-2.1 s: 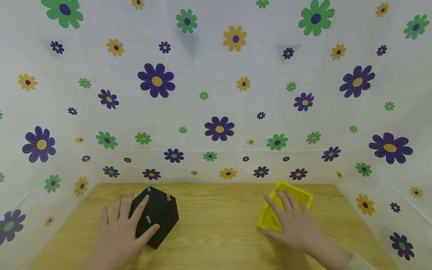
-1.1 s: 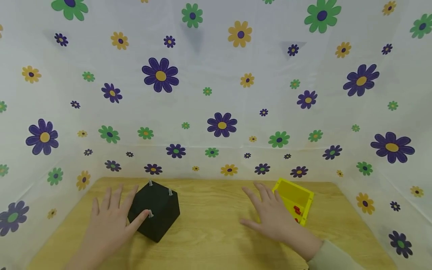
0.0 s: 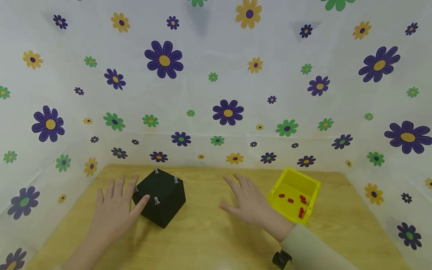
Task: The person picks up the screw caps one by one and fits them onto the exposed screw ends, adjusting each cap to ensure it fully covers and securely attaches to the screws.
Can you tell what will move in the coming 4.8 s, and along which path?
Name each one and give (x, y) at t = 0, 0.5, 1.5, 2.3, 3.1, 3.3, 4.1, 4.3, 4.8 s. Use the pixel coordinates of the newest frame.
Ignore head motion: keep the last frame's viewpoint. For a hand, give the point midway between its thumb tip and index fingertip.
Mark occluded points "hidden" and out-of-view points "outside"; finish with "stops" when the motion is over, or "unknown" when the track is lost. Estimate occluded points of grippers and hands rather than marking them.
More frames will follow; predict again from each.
black box with four screws: (160, 197) (160, 197) (160, 197) (159, 197) (162, 199) (164, 199) (169, 197) (171, 197) (180, 196)
left hand: (143, 182) (137, 182) (136, 185) (137, 187) (140, 184) (142, 183) (149, 181) (151, 180) (160, 175)
right hand: (215, 186) (202, 184) (182, 182) (175, 185) (177, 188) (179, 189) (183, 189) (183, 186) (188, 181)

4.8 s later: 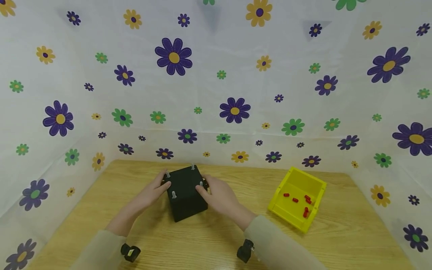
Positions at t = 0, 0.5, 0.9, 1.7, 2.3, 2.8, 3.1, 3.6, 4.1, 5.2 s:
black box with four screws: (186, 193) (191, 192) (193, 192) (198, 192) (202, 192) (205, 193) (206, 193) (205, 193) (208, 195) (211, 200)
left hand: (166, 172) (171, 170) (174, 170) (180, 169) (185, 169) (187, 170) (188, 169) (188, 170) (191, 172) (194, 175)
right hand: (194, 178) (198, 178) (200, 179) (205, 182) (208, 183) (211, 185) (212, 185) (213, 185) (215, 187) (219, 191)

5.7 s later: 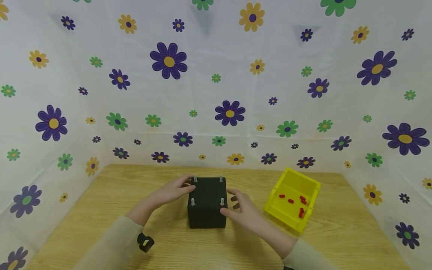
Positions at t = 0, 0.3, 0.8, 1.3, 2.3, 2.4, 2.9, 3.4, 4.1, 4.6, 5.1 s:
left hand: (191, 178) (190, 175) (196, 174) (209, 174) (238, 185) (240, 187) (252, 192) (261, 195) (267, 196) stops
right hand: (217, 196) (223, 197) (234, 198) (246, 196) (270, 199) (272, 198) (281, 198) (290, 197) (295, 197) stops

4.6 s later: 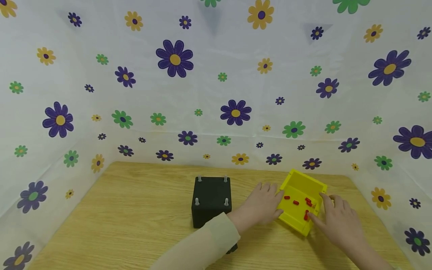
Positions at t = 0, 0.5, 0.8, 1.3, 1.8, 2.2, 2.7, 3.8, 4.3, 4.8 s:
yellow plastic bin: (299, 202) (297, 202) (296, 202) (293, 204) (290, 204) (287, 205) (283, 206) (275, 208) (271, 209) (268, 210)
left hand: (272, 197) (271, 199) (269, 201) (266, 204) (263, 207) (261, 208) (257, 210) (249, 216) (246, 217) (244, 219)
right hand: (303, 200) (301, 201) (299, 201) (297, 201) (294, 201) (291, 201) (287, 201) (279, 202) (275, 202) (273, 201)

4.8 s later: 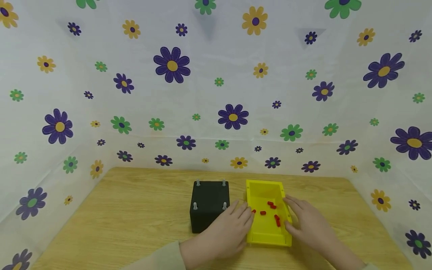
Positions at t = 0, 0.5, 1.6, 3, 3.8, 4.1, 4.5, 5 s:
left hand: (243, 222) (241, 223) (240, 225) (228, 191) (211, 183) (204, 179) (198, 177) (192, 180)

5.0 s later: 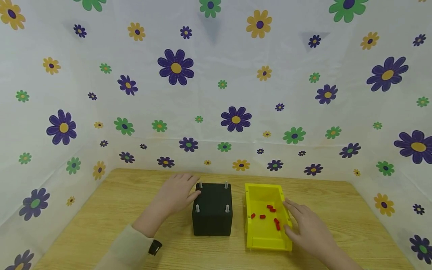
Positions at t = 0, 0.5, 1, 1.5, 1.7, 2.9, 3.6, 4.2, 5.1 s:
right hand: (272, 209) (272, 209) (272, 208) (272, 208) (272, 208) (272, 209) (271, 208) (268, 204) (260, 202)

